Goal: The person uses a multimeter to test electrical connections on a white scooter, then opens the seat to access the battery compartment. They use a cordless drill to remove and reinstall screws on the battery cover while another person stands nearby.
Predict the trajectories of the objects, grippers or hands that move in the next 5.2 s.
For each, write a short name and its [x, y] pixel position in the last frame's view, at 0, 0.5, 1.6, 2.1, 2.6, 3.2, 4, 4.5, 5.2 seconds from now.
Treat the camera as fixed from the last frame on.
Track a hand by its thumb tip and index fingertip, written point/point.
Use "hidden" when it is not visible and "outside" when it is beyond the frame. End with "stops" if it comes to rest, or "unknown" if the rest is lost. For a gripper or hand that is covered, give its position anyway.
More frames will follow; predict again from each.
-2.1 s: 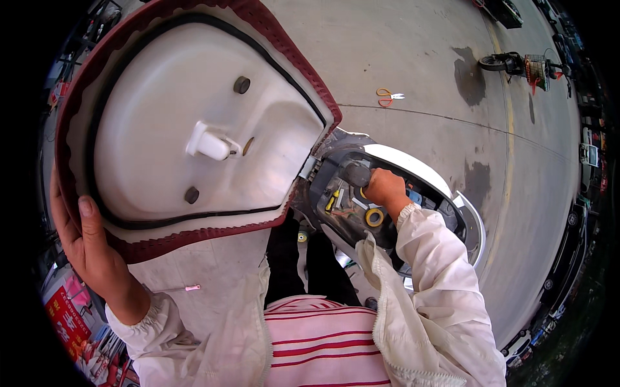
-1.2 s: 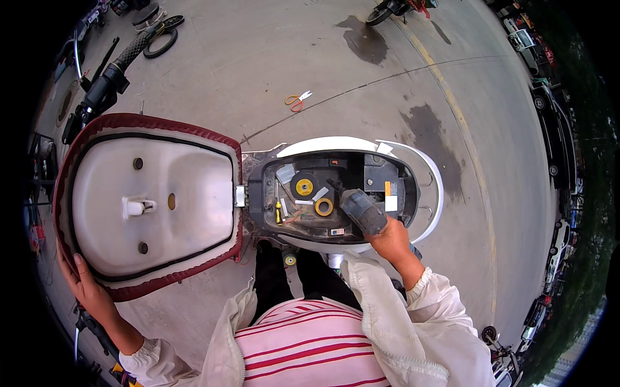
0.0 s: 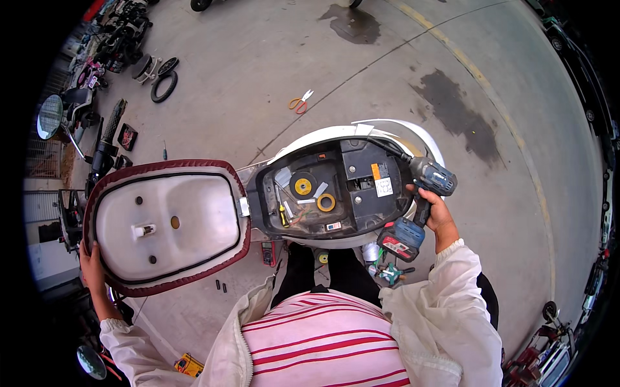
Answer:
maroon scooter seat: [166, 226] [165, 226] [168, 197] [165, 209] [163, 222] [169, 226] stops
left hand: [92, 244]/[88, 234] [90, 252]/[86, 227] [161, 265]/[156, 229] [191, 289]/[152, 272] [123, 283]/[111, 281] [326, 232]/[325, 220] [333, 232]/[332, 222] [336, 229]/[335, 221] [174, 255]/[154, 248]

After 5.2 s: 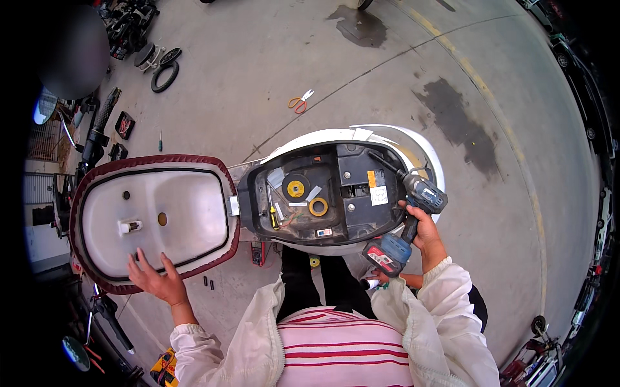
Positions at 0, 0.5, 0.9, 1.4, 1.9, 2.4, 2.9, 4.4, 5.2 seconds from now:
cordless drill: [416, 213] [408, 209] [407, 210] [416, 214] [415, 215] [415, 215] [415, 216] [410, 246] [406, 246]
left hand: [158, 255]/[138, 248] [90, 263]/[83, 258] [84, 261]/[77, 259] [281, 233]/[285, 217] [316, 235]/[325, 233] [320, 232]/[321, 232] [276, 242]/[279, 226] [329, 233]/[322, 227] [325, 234]/[321, 227]
right hand: [409, 208]/[405, 198] [400, 207]/[397, 197] [399, 208]/[397, 196] [410, 213]/[405, 200] [407, 216]/[403, 204] [407, 216]/[404, 203] [409, 214]/[405, 202] [408, 264]/[412, 254] [403, 263]/[408, 253]

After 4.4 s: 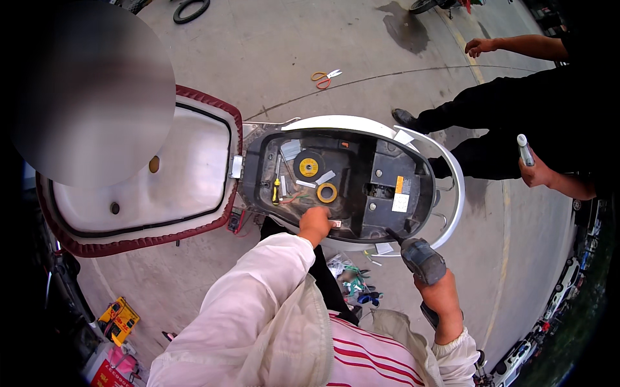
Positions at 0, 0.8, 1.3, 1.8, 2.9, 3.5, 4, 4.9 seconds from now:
cordless drill: [423, 263] [419, 262] [413, 266] [420, 267] [417, 245] [416, 236] [422, 216] [414, 232]
left hand: [334, 224]/[327, 216] [330, 224]/[328, 215] [370, 208]/[374, 200] [368, 210]/[370, 204] [367, 211]/[372, 204] [356, 219]/[368, 199] [349, 220]/[357, 201] [242, 202]/[240, 185]
right hand: [417, 279]/[422, 270] [413, 277]/[419, 268] [408, 280]/[415, 274] [413, 282]/[426, 268] [413, 266]/[420, 252] [422, 256]/[426, 245] [417, 235]/[424, 232] [418, 247]/[422, 239]

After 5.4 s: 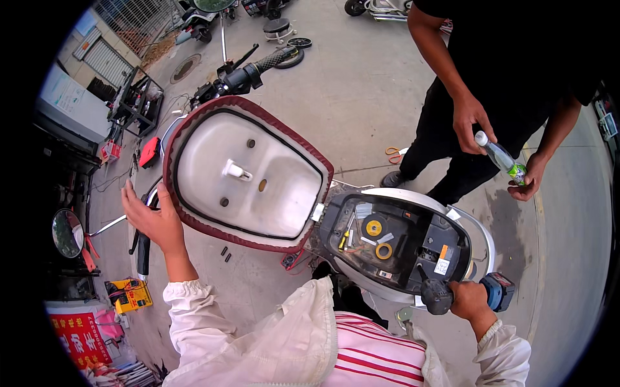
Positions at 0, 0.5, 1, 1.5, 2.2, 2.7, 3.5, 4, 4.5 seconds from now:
maroon scooter seat: [246, 172] [281, 183] [357, 214] [381, 224] [381, 224] [381, 224] [381, 224] [378, 229] [323, 185]
cordless drill: [442, 295] [451, 296] [451, 293] [463, 307] hidden hidden hidden [430, 318] [461, 290]
left hand: [157, 184]/[131, 178] [262, 254]/[222, 201] [360, 311]/[387, 257] [249, 147]/[244, 150] [235, 140]/[246, 146] [241, 150]/[248, 155] [242, 147]/[250, 149] [295, 134]/[296, 109] [352, 296]/[342, 245]
right hand: [454, 299]/[453, 291] [450, 312]/[455, 304] [448, 311]/[451, 301] [451, 311]/[453, 307] [438, 313]/[443, 307] [429, 311]/[434, 308] [424, 316]/[433, 309] [413, 321]/[420, 310] [451, 305]/[458, 296]

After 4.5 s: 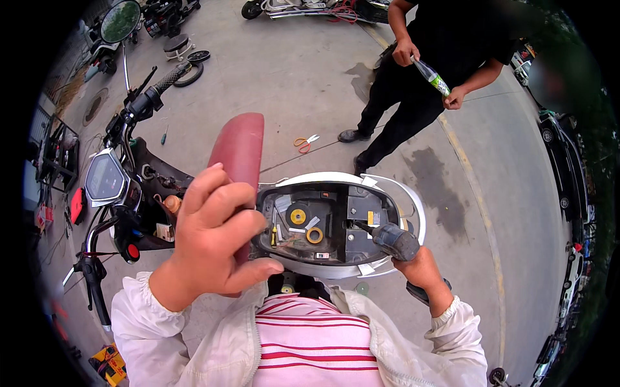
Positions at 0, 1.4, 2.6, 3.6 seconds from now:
maroon scooter seat: [235, 184] [180, 195] [173, 196] [169, 231]
cordless drill: [398, 245] [375, 222] [380, 209] [313, 235]
left hand: [278, 267]/[253, 222] [143, 192]/[130, 153] [129, 190]/[119, 155] [171, 227]/[163, 215]
right hand: [394, 261]/[397, 251] [389, 226]/[388, 221] [390, 218]/[391, 210] [326, 240]/[320, 228]

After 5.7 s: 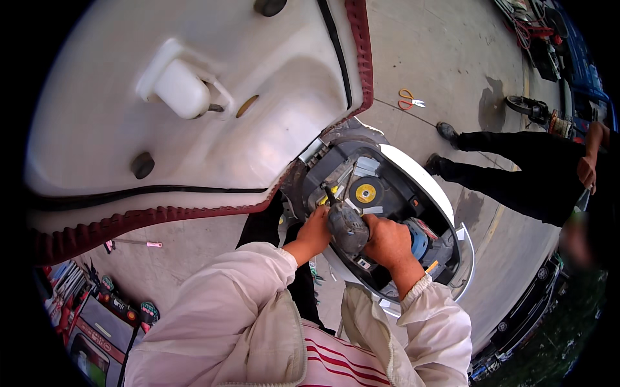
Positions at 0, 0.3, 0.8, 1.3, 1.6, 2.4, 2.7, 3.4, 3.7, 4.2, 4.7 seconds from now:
cordless drill: [351, 229] [351, 230] [352, 229] [335, 224] [331, 224] [345, 235] [359, 239] [366, 250] [365, 240] [364, 238] [355, 232]
left hand: [325, 227]/[330, 211] [318, 229]/[325, 220] [317, 229]/[325, 221] [324, 232]/[328, 217] [326, 234]/[326, 218] [314, 231]/[320, 225] [333, 207]/[327, 196] [326, 193]/[323, 191] [319, 190]/[314, 187] [316, 187]/[311, 184] [318, 185]/[321, 186]
right hand: [368, 239]/[366, 224] [372, 236]/[368, 223] [372, 234]/[368, 221] [357, 229]/[357, 222] [352, 228]/[354, 222] [358, 246]/[364, 236] [372, 252]/[378, 237] [376, 263]/[382, 244] [373, 254]/[380, 237] [373, 253]/[379, 235] [373, 246]/[373, 229]

